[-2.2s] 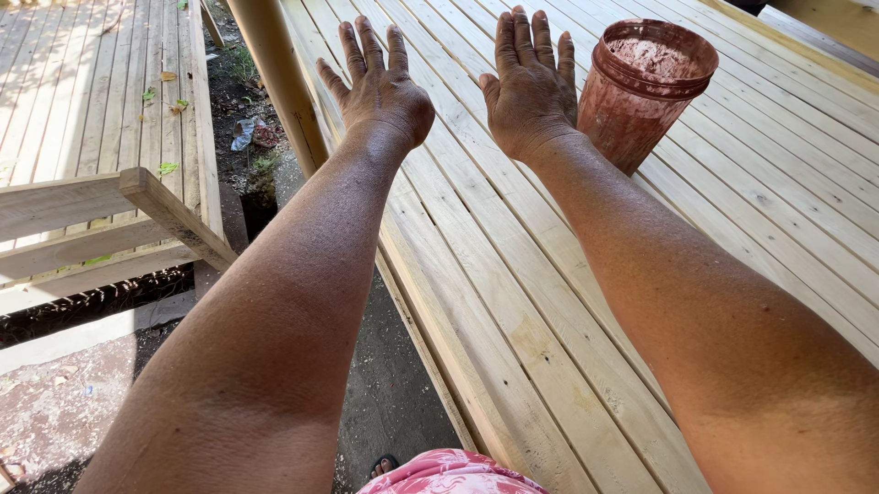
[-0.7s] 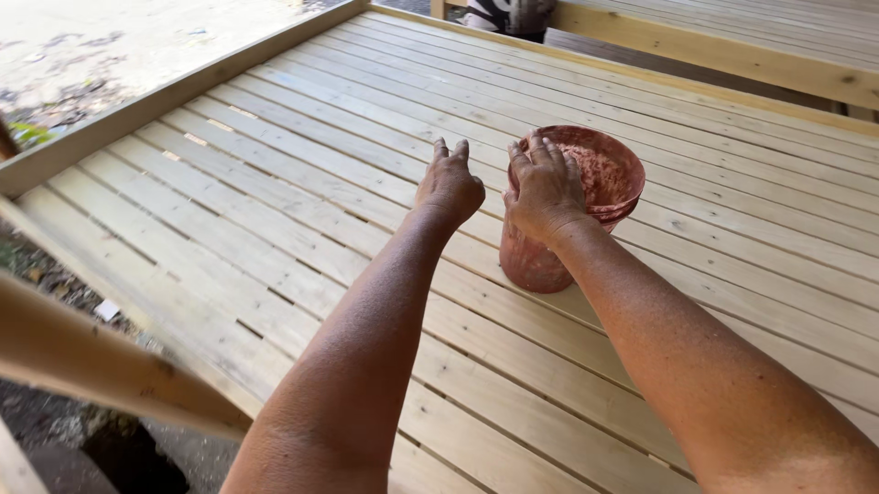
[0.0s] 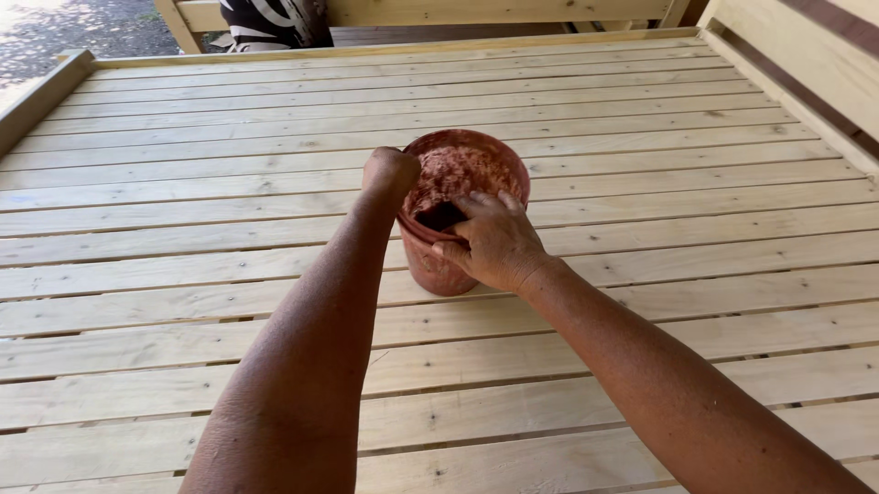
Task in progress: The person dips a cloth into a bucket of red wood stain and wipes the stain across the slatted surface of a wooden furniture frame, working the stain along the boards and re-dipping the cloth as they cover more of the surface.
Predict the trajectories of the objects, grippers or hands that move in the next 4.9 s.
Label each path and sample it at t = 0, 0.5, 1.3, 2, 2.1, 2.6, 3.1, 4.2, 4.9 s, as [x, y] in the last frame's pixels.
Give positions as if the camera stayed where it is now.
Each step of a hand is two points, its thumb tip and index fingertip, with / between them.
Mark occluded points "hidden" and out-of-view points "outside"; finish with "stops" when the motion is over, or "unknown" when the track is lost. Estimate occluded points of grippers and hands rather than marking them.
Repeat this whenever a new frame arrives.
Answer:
red plastic stain bucket: [457, 210] [461, 213] [497, 227] [496, 231] [490, 226] [478, 218] [473, 217] [479, 222] [469, 237]
red-stained cloth: [439, 215] [439, 215] [478, 252] [473, 262] [474, 255] [506, 176] [472, 236] [508, 131] [496, 119]
left hand: [409, 165]/[409, 167] [407, 172]/[416, 162] [443, 178]/[448, 167] [443, 180]/[450, 172] [438, 176]/[442, 166] [425, 157]/[421, 163] [415, 158]/[411, 168] [415, 161]/[412, 174] [406, 177]/[367, 125]
right hand: [436, 249]/[453, 238] [480, 196]/[472, 198] [476, 219]/[464, 220] [475, 230]/[476, 231] [476, 226]/[478, 229] [490, 94]/[496, 92] [478, 211]/[475, 213] [487, 23]/[500, 17] [457, 24]/[475, 18]

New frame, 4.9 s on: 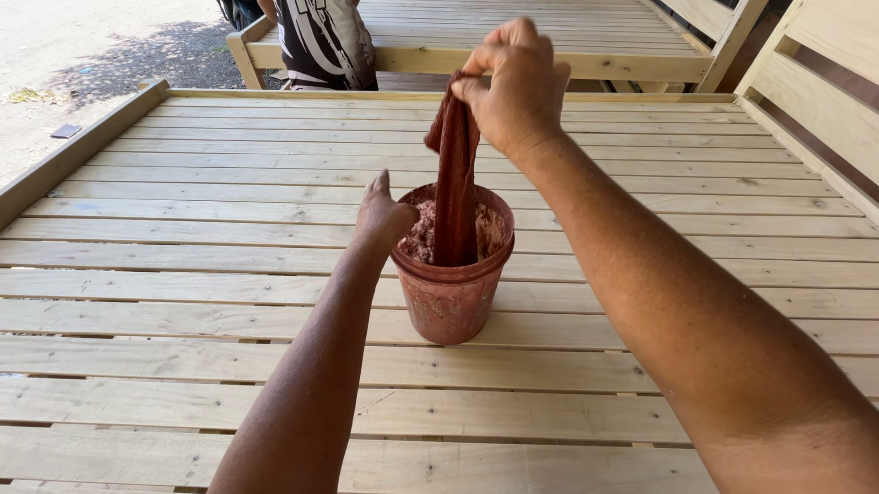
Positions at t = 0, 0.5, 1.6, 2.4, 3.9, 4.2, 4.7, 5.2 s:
red-stained cloth: [455, 172] [458, 138] [455, 228] [455, 252] [461, 162] [462, 157] [480, 170] [478, 170]
left hand: [411, 214]/[380, 167] [440, 198]/[432, 173] [487, 182]/[446, 169] [453, 182]/[456, 186] [444, 192]/[452, 193] [405, 184]/[424, 182] [436, 177]/[437, 180] [436, 190]/[445, 192]
right hand: [452, 86]/[467, 81] outside/[531, 1] [433, 240]/[431, 201] [435, 254]/[433, 215] [442, 133]/[458, 120] [460, 115]/[471, 113] [449, 169]/[476, 155] [448, 172]/[462, 164]

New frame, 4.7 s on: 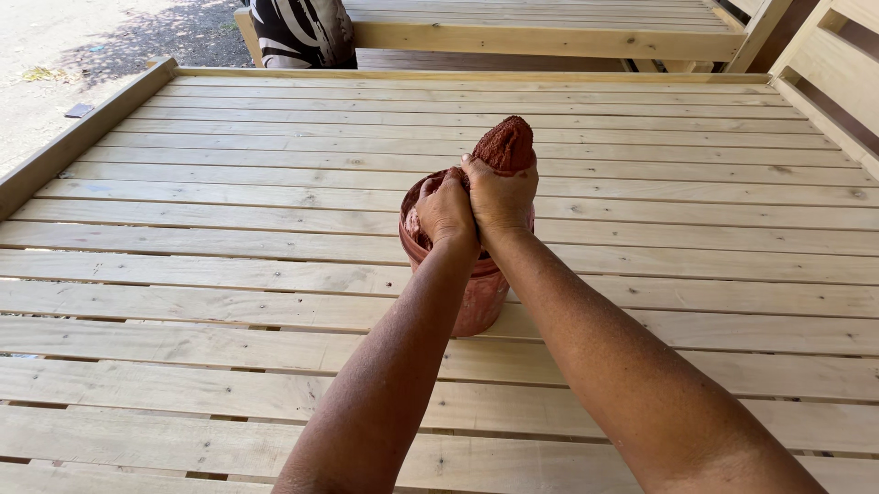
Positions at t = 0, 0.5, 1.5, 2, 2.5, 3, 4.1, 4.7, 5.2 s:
red-stained cloth: [500, 158] [498, 158] [495, 161] [492, 161] [493, 162] [491, 178] [464, 179] [474, 165] [505, 94]
left hand: [454, 165]/[454, 168] [453, 179]/[462, 181] [463, 187]/[476, 191] [464, 189]/[479, 192] [462, 190]/[478, 193] [463, 172]/[445, 173] [451, 153]/[430, 134] [435, 130]/[412, 129] [481, 52]/[502, 67]
right hand: [467, 157]/[496, 142] [467, 160]/[481, 151] [469, 171]/[477, 167] [467, 173]/[474, 166] [466, 174]/[473, 167] [495, 129]/[500, 133] [499, 176]/[511, 147] [509, 109]/[485, 117] [534, 39]/[526, 26]

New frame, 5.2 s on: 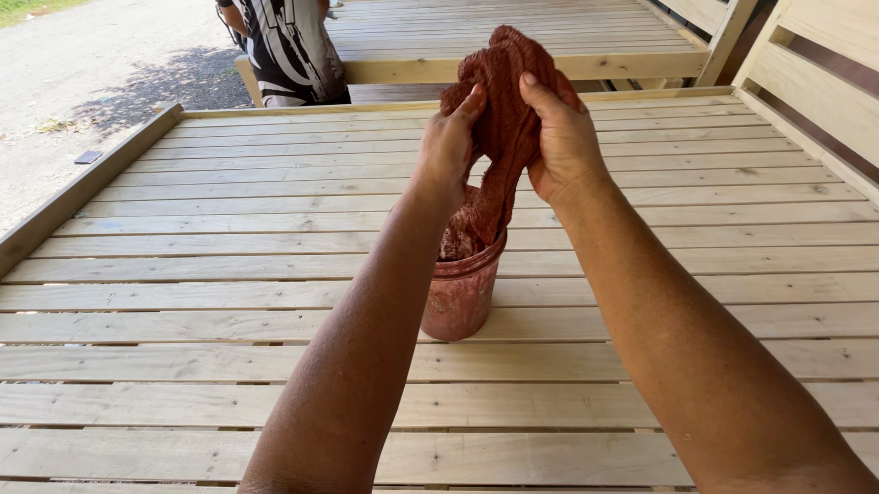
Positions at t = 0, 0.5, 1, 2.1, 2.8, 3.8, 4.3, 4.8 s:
red-stained cloth: [503, 123] [588, 145] [559, 271] [604, 277] [609, 260] [514, 258] [584, 261] [396, 268]
left hand: [478, 87]/[497, 99] [575, 82]/[556, 83] [559, 214]/[552, 220] [597, 238]/[560, 223] [603, 228]/[587, 204] [548, 258]/[534, 228] [602, 269]/[617, 241] [418, 256]/[410, 230]
right hand: [528, 74]/[519, 62] [654, 77]/[631, 81] [585, 239]/[586, 234] [605, 253]/[628, 225] [623, 210]/[631, 217] [663, 269]/[679, 249] [682, 275]/[688, 262] [666, 261]/[664, 252]

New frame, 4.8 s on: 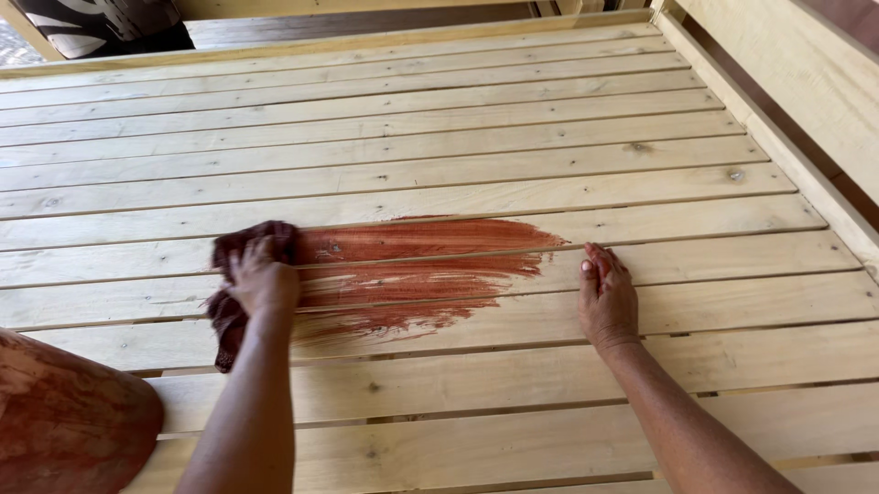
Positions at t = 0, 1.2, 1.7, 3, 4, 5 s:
red-stained cloth: [247, 283] [654, 224] [319, 255] [658, 214] [631, 218] [626, 222]
left hand: [277, 263]/[266, 228] [675, 240]/[688, 207] [342, 254]/[335, 216] [725, 212]/[734, 185] [667, 226]/[680, 209] [703, 226]/[692, 209]
right hand: [586, 260]/[587, 245] [778, 239]/[771, 230] [773, 239]/[767, 235] [789, 244]/[773, 234] [789, 242]/[776, 234] [801, 238]/[779, 227]

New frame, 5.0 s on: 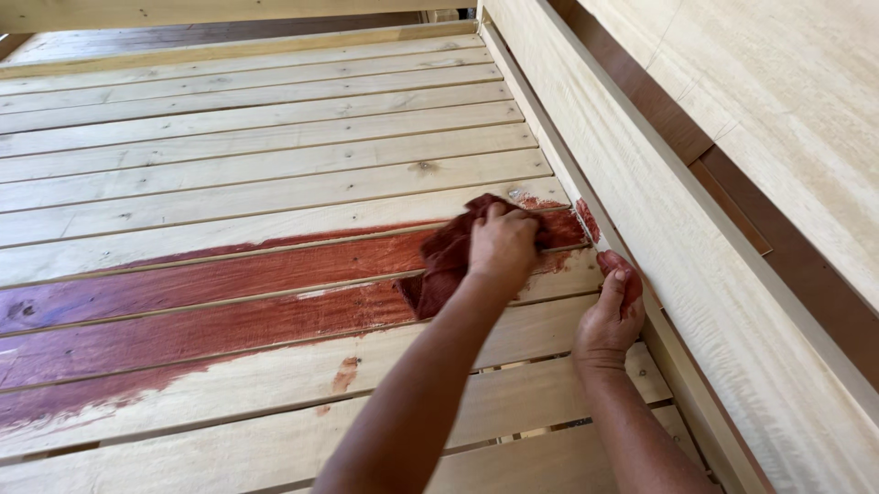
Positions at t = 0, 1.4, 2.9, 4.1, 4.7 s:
red-stained cloth: [464, 255] [381, 249] [552, 272] [537, 247] [548, 262]
left hand: [539, 256]/[530, 236] [370, 217]/[373, 205] [569, 270]/[584, 254] [551, 223]/[556, 205] [570, 236]/[572, 224]
right hand: [622, 269]/[608, 255] [608, 261]/[600, 258] [642, 278]/[632, 257] stops

